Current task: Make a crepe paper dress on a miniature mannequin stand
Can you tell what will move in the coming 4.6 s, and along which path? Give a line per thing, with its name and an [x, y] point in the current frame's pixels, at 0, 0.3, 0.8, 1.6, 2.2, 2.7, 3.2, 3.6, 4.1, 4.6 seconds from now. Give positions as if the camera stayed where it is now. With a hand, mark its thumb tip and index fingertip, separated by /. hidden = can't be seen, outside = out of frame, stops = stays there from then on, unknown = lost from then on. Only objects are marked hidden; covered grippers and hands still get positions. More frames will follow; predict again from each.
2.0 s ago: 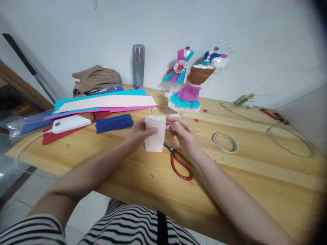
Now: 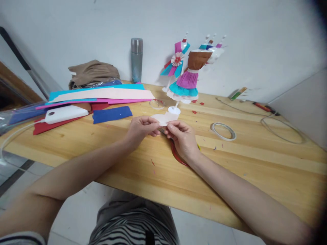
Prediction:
left hand: [161, 125]/[158, 126] [160, 125]/[156, 125] [159, 126]/[153, 124] [155, 125]/[157, 123] [154, 123]/[156, 123] [157, 125]/[156, 124] stops

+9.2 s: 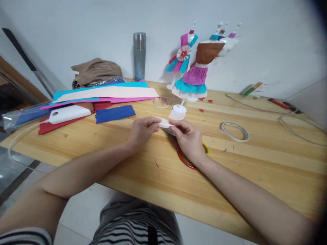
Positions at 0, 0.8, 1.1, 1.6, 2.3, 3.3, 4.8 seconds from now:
right hand: [170, 127]/[167, 124] [169, 127]/[172, 130] [169, 128]/[174, 132] [170, 127]/[170, 126] [171, 127]/[169, 126] [170, 127]/[171, 125] [171, 126]/[170, 122]

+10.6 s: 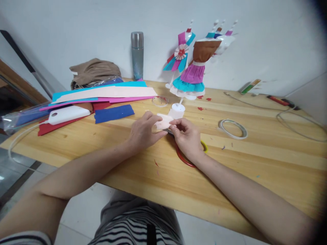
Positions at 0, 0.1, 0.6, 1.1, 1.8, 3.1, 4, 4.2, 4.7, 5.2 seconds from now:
small pale pink crepe paper piece: [163, 122] [163, 122] [162, 126] [162, 125] [162, 125] [164, 128] [160, 129] stops
left hand: [164, 131]/[161, 122] [165, 131]/[162, 122] [167, 131]/[164, 123] [166, 131]/[165, 121] [165, 130]/[163, 126] [162, 127]/[163, 128] [167, 125]/[165, 125] [167, 125]/[164, 125] [166, 122]/[160, 127] [165, 121]/[159, 131]
right hand: [171, 126]/[170, 126] [171, 126]/[170, 126] [169, 129]/[167, 132] [169, 129]/[167, 132] [170, 128]/[167, 131] [167, 130]/[167, 126] [167, 131]/[165, 126] [167, 133]/[165, 120] [169, 134]/[166, 120] [159, 134]/[164, 121]

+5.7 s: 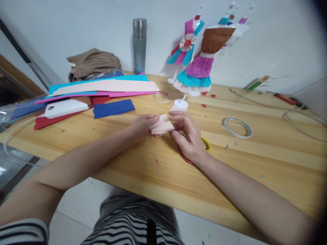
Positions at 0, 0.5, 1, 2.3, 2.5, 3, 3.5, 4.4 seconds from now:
left hand: [166, 115]/[162, 127] [162, 117]/[163, 127] [170, 127]/[168, 127] [169, 119]/[165, 136] [170, 121]/[165, 137] [166, 132]/[164, 136] [168, 130]/[164, 136] [165, 126]/[161, 137]
right hand: [171, 131]/[170, 122] [165, 131]/[163, 128] [166, 128]/[164, 129] [168, 127]/[168, 126] [169, 126]/[169, 126] [168, 126]/[169, 125] [168, 126]/[169, 123] [166, 125]/[171, 131]

